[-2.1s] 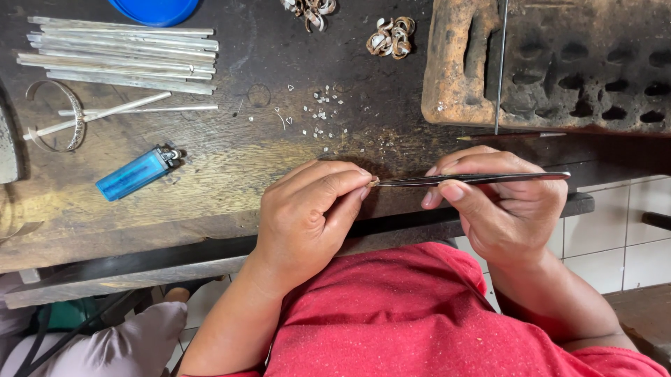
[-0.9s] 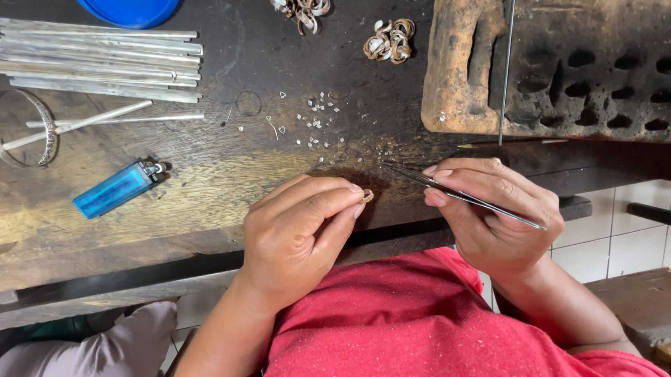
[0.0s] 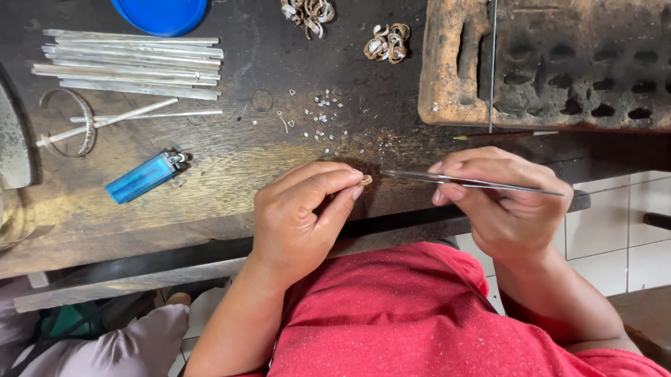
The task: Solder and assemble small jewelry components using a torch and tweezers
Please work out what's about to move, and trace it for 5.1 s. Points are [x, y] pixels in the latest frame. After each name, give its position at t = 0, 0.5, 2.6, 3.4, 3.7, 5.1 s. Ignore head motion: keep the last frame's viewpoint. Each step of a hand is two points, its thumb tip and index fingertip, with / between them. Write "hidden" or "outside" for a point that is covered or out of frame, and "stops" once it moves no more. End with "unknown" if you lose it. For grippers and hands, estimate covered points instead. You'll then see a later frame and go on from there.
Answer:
metal tweezers: [472, 183] [460, 190] [460, 192] [466, 192] [434, 185] [381, 144]
small metal ring: [366, 180] [365, 180] [367, 180] [328, 190] [328, 212] [318, 199]
left hand: [359, 183]/[360, 178] [358, 182]/[360, 178] [361, 184]/[362, 180] [323, 194]/[323, 192] [324, 215]/[320, 211] [314, 205]/[312, 201]
right hand: [440, 180]/[448, 176] [431, 192]/[439, 183] [427, 189]/[439, 187] [435, 195]/[442, 180] [396, 174]/[399, 168] [354, 136]/[358, 131]

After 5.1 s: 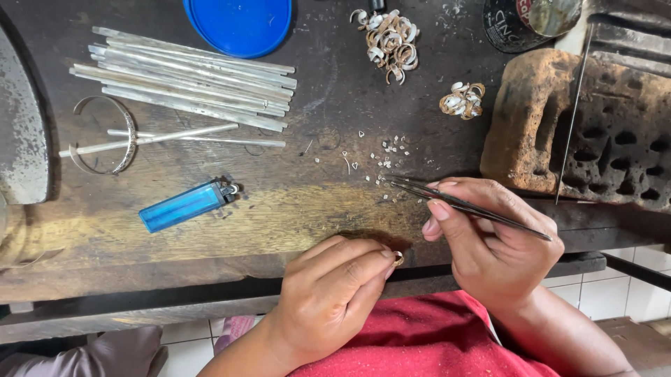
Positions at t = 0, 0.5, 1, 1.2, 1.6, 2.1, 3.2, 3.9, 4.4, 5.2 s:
metal tweezers: [469, 208] [476, 221] [478, 291] [521, 274] [509, 253] [518, 261] [500, 265] [502, 267] [506, 265] outside
small metal ring: [397, 258] [397, 258] [403, 257] [404, 256] [410, 241] [406, 237] [406, 237] [407, 235] [409, 237] [539, 270]
left hand: [390, 263]/[392, 260] [389, 262]/[391, 259] [396, 262]/[397, 258] [399, 262]/[397, 257] [402, 246]/[402, 242] [396, 242]/[401, 237] [398, 241]/[402, 238] [400, 241]/[402, 238] [402, 242]/[404, 236] [531, 276]/[535, 273]
right hand: [438, 195]/[442, 190] [447, 203]/[449, 207] [451, 276]/[465, 273] [477, 260]/[493, 253] [479, 236]/[481, 234] [484, 253]/[489, 247] [464, 258]/[477, 252] [468, 258]/[477, 254] [474, 258]/[485, 252] outside

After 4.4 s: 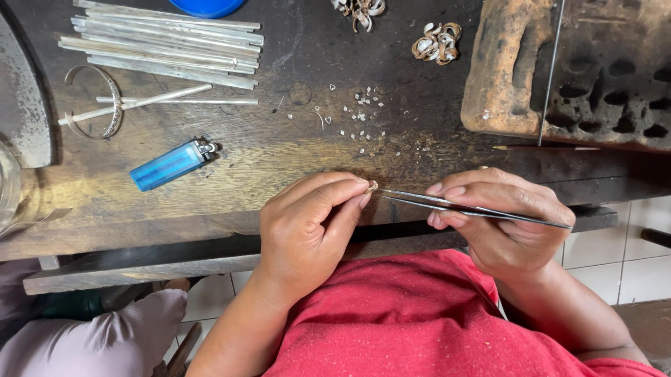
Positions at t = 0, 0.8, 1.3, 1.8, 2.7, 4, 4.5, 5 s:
metal tweezers: [473, 210] outside [584, 238] [572, 243] [600, 139] [585, 149] [644, 203] [484, 230]
small metal ring: [372, 185] [487, 206] [512, 204] [519, 217] [555, 125] [551, 127] [553, 117] [553, 117]
left hand: [366, 192]/[366, 185] [492, 216]/[496, 213] [519, 213]/[521, 207] [527, 222]/[532, 218] [479, 212]/[473, 201] [477, 212]/[473, 202] [481, 209]/[476, 201] [439, 233]/[405, 260]
right hand: [441, 205]/[452, 198] outside/[635, 245] [585, 217]/[553, 207] [578, 223]/[551, 223] [605, 128]/[584, 123] [611, 131]/[585, 133] [605, 182]/[614, 176] [480, 222]/[460, 209]

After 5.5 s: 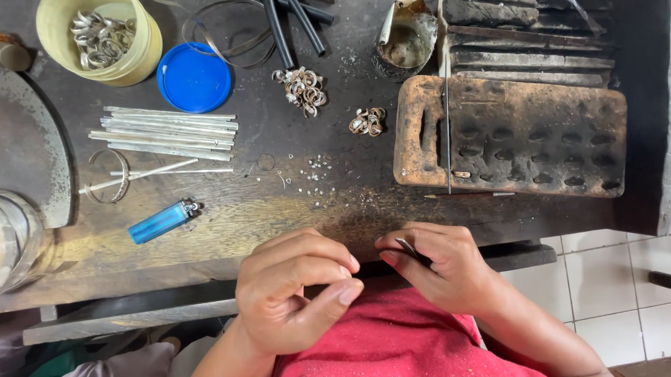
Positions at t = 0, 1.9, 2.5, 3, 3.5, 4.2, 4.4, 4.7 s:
right hand: [384, 253]/[380, 245] [384, 244]/[374, 242] [383, 244]/[376, 242] [382, 246]/[374, 242] [383, 243]/[378, 238] [385, 238]/[380, 227] [386, 239]/[381, 229] [390, 236]/[384, 228]

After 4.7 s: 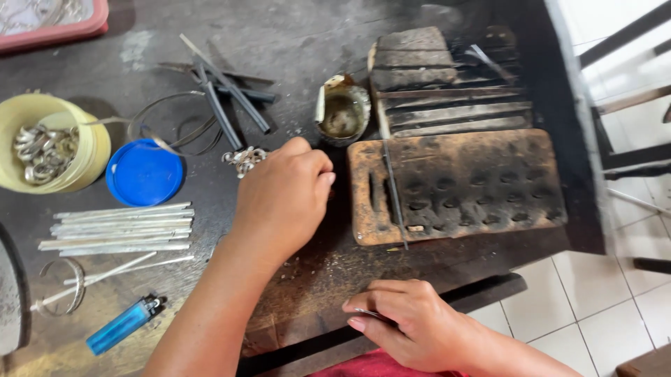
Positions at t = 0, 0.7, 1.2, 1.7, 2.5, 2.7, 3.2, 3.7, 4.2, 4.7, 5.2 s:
metal tweezers: [375, 316] [380, 309] [378, 309] [403, 297] [376, 324] [372, 314] [336, 313] [325, 312] [357, 297] stops
small metal ring: hidden hidden [323, 172] [318, 296] [316, 343] [304, 336] [283, 325] [288, 329] [290, 323] [296, 327] [293, 331]
thin brown-handled brush: [428, 243] [428, 243] [428, 243] [428, 243] [428, 243] [428, 243] [428, 243] [428, 243] [428, 248] [459, 294] [351, 85]
left hand: [328, 177]/[327, 176] [321, 173]/[316, 178] [315, 173]/[315, 176] [308, 300]/[312, 295] [311, 350]/[313, 344] [303, 341]/[306, 339] [284, 332]/[281, 331] [287, 335]/[285, 332] [289, 328]/[288, 325] [293, 334]/[293, 331] [290, 338]/[290, 331]
right hand: [352, 317]/[346, 308] [357, 321]/[382, 327] [352, 320]/[353, 314] [360, 313]/[353, 307] [330, 335]/[326, 331] [347, 324]/[341, 313] [348, 324]/[325, 302] [349, 328]/[325, 307] [434, 267]/[415, 258] [450, 300]/[442, 282] [355, 93]/[346, 88]

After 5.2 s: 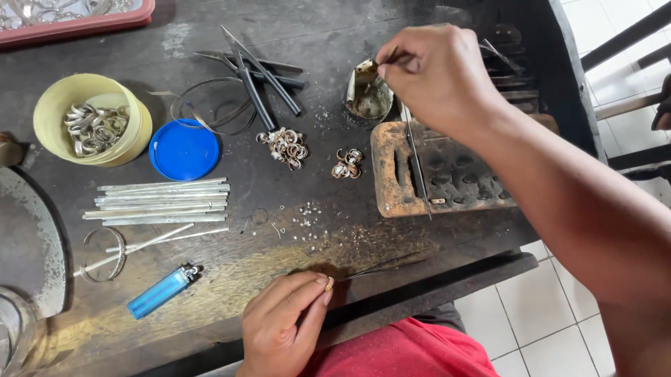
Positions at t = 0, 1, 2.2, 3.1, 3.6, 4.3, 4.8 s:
metal tweezers: [386, 263] [386, 263] [386, 263] [386, 263] [465, 264] [433, 251] [426, 249]
small metal ring: [329, 283] [329, 276] [327, 274] [321, 276] [328, 274] [349, 262] [348, 261]
thin brown-handled brush: [377, 66] [419, 270] [401, 271] [330, 149] stops
left hand: [327, 289]/[327, 283] [323, 278]/[323, 275] [323, 276]/[322, 274] [316, 281]/[317, 275] [325, 275]/[325, 271] [343, 263]/[344, 258] [343, 264]/[342, 256]
right hand: [386, 68]/[378, 64] [422, 281]/[424, 270] [403, 279]/[407, 272] [386, 248]/[368, 247] [432, 271]/[429, 258] [408, 245]/[411, 240] [403, 241]/[404, 239]

